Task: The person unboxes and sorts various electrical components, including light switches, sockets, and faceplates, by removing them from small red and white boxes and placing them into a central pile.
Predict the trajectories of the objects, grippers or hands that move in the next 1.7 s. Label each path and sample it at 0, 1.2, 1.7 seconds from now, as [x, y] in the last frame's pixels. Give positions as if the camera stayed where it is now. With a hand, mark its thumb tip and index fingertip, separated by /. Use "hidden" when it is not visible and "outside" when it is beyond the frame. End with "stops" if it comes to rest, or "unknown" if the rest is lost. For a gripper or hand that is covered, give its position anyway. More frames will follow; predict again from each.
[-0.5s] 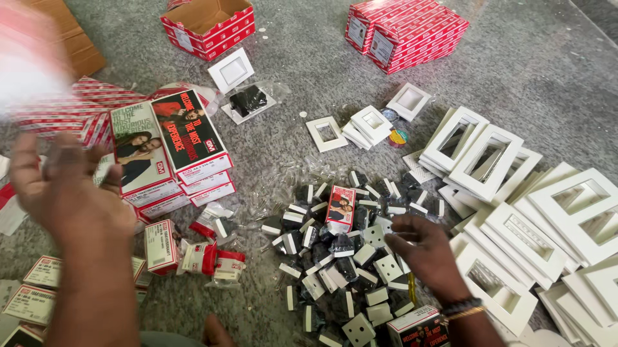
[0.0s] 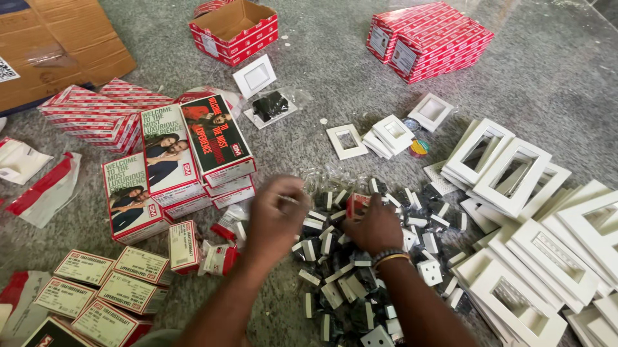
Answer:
small red and white switch box: [357, 207] [382, 250] [393, 246]
left hand: [308, 200]/[304, 186] [389, 285]/[377, 220] [404, 287]/[379, 216]
right hand: [346, 224]/[378, 198] [391, 254]/[382, 233] [424, 247]/[407, 224]

